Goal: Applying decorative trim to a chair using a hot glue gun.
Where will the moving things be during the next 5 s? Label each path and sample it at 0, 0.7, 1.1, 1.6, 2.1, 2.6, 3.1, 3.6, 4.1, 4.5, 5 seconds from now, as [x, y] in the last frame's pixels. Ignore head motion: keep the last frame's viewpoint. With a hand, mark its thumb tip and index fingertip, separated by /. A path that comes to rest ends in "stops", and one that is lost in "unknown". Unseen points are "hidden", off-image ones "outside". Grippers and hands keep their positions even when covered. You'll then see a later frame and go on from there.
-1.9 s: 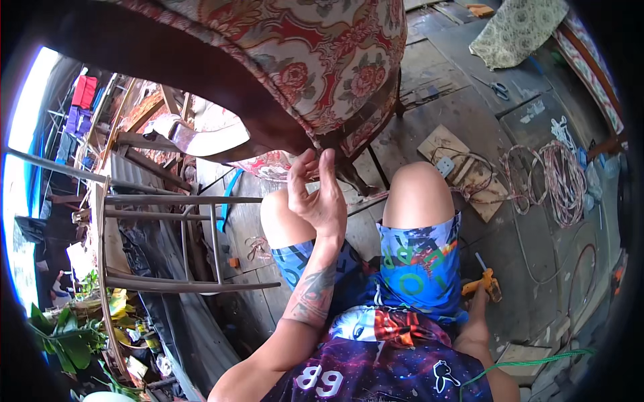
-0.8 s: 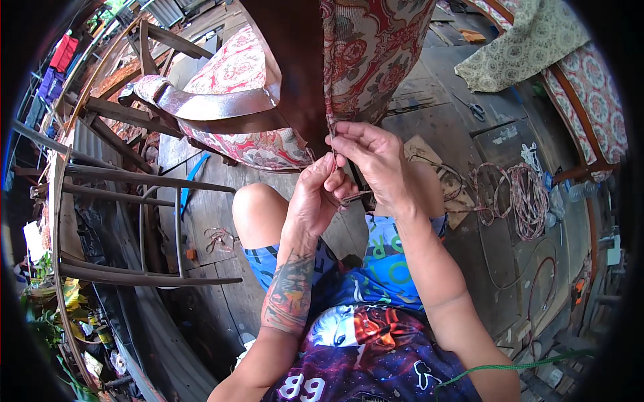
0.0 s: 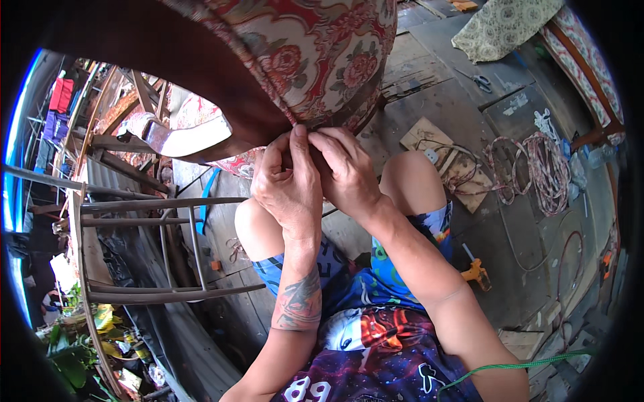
yellow hot glue gun: [475, 272] [469, 271] [478, 280] [542, 214] [550, 97] [366, 199] [349, 192] [344, 191] stops
red and white fabric trim cord: [296, 125] [263, 119] [310, 135] [288, 129] [281, 124] stops
left hand: [300, 132]/[298, 136] [281, 117]/[270, 130] [314, 132]/[299, 139] [297, 140]/[291, 146] [288, 136]/[283, 146] [290, 137]/[286, 149] [282, 140]/[278, 156] [280, 141]/[276, 157] [275, 142]/[275, 156] [282, 140]/[279, 158] [283, 140]/[279, 158]
right hand: [316, 156]/[315, 134] [471, 281]/[477, 287] [462, 279]/[468, 285] [531, 206]/[530, 205] [522, 67]/[518, 36] [341, 230]/[362, 181] [330, 216]/[351, 166] [331, 213]/[343, 166] [328, 214]/[346, 167] [328, 213]/[346, 164] [332, 206]/[343, 166]

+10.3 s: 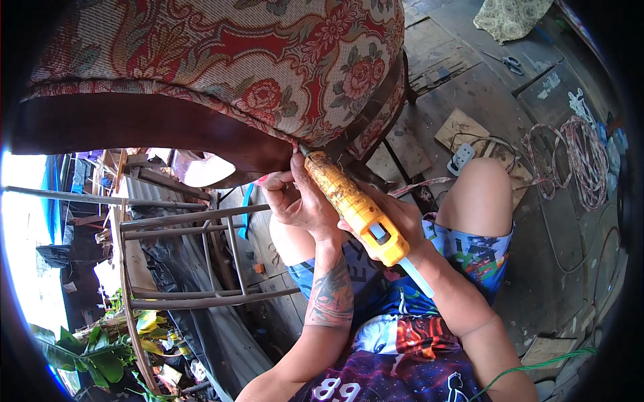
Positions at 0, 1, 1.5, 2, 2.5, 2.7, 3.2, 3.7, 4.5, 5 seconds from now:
yellow hot glue gun: [356, 208] [361, 207] [364, 206] [367, 205] [368, 205] [369, 205] [371, 204] [371, 203] [371, 203] [436, 199]
right hand: [357, 217]/[358, 185] [356, 220]/[361, 191] [351, 222]/[356, 196] [350, 224]/[356, 197] [353, 220]/[358, 199] [353, 220]/[357, 201] [355, 220]/[360, 201] [357, 218]/[363, 201] [357, 218]/[363, 200] [400, 213]/[408, 203]

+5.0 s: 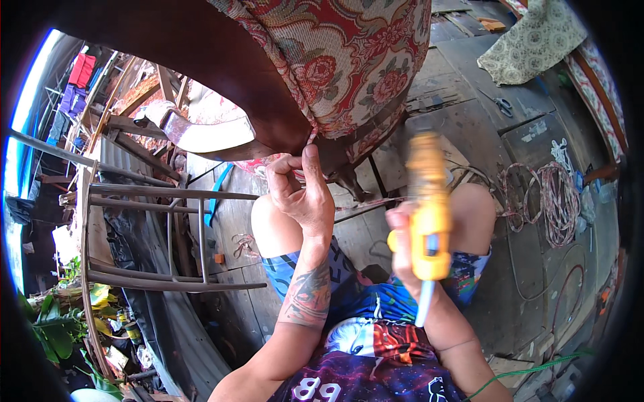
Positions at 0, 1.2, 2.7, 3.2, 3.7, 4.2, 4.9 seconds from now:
yellow hot glue gun: [428, 208] [481, 284] [475, 293] stops
red and white fabric trim cord: [313, 135] [312, 144] [336, 139] [331, 134] [338, 138] [333, 133] [329, 136]
left hand: [310, 152]/[302, 165] [323, 150]/[314, 157] [305, 165]/[302, 163] [298, 173]/[294, 170] [296, 175]/[293, 171] [294, 177]/[292, 174] [276, 160]/[246, 163]
right hand: [394, 216]/[402, 209] [470, 284]/[482, 293] [346, 152]/[347, 142] [341, 146]/[339, 139] [348, 150]/[348, 142] [342, 144]/[341, 137] [338, 149]/[335, 142]

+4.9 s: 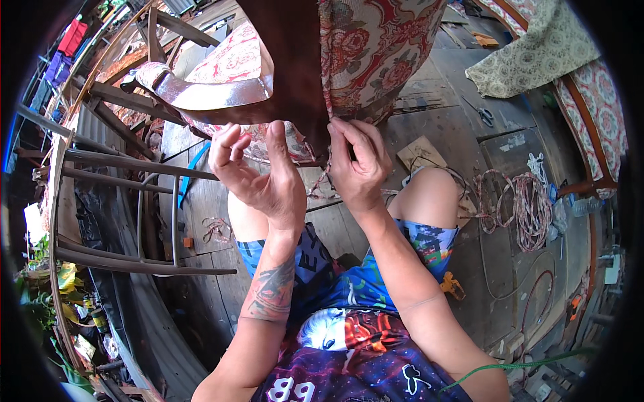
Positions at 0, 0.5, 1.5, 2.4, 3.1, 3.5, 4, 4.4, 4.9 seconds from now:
red and white fabric trim cord: [331, 115] [328, 113] [329, 112] [329, 108] [328, 107] [322, 106] [322, 109] [319, 110] [315, 112]
left hand: [276, 130]/[246, 129] [303, 107]/[310, 97] [304, 109]/[321, 90] [311, 106]/[322, 87] [324, 111]/[325, 93] [322, 110]/[321, 95] [314, 107]/[317, 98] [305, 110]/[315, 106] [301, 113]/[313, 107]
right hand: [337, 129]/[337, 121] [336, 129]/[334, 120] [338, 129]/[334, 120] [333, 128]/[331, 118] [332, 129]/[331, 115] [327, 129]/[328, 117] [326, 134]/[329, 117] [327, 136]/[329, 119] [318, 137]/[326, 119]

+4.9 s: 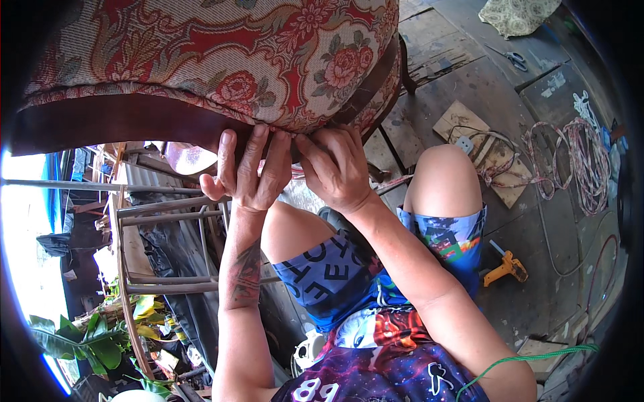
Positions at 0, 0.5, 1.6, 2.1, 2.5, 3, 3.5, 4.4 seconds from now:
red and white fabric trim cord: [291, 134] [294, 132] [296, 131] [295, 132] [296, 128] [308, 108] [305, 117] [299, 131]
left hand: [278, 140]/[282, 133] [283, 141]/[290, 132] [289, 136]/[284, 130] [289, 136]/[286, 131] [295, 136]/[292, 133] [294, 147]/[292, 134] [297, 161]/[290, 147] [294, 137]/[291, 135]
right hand: [308, 153]/[302, 138] [314, 152]/[304, 138] [311, 151]/[304, 137] [311, 152]/[303, 136] [317, 151]/[305, 136] [313, 146]/[319, 137] [306, 152]/[318, 129] [315, 147]/[306, 137]

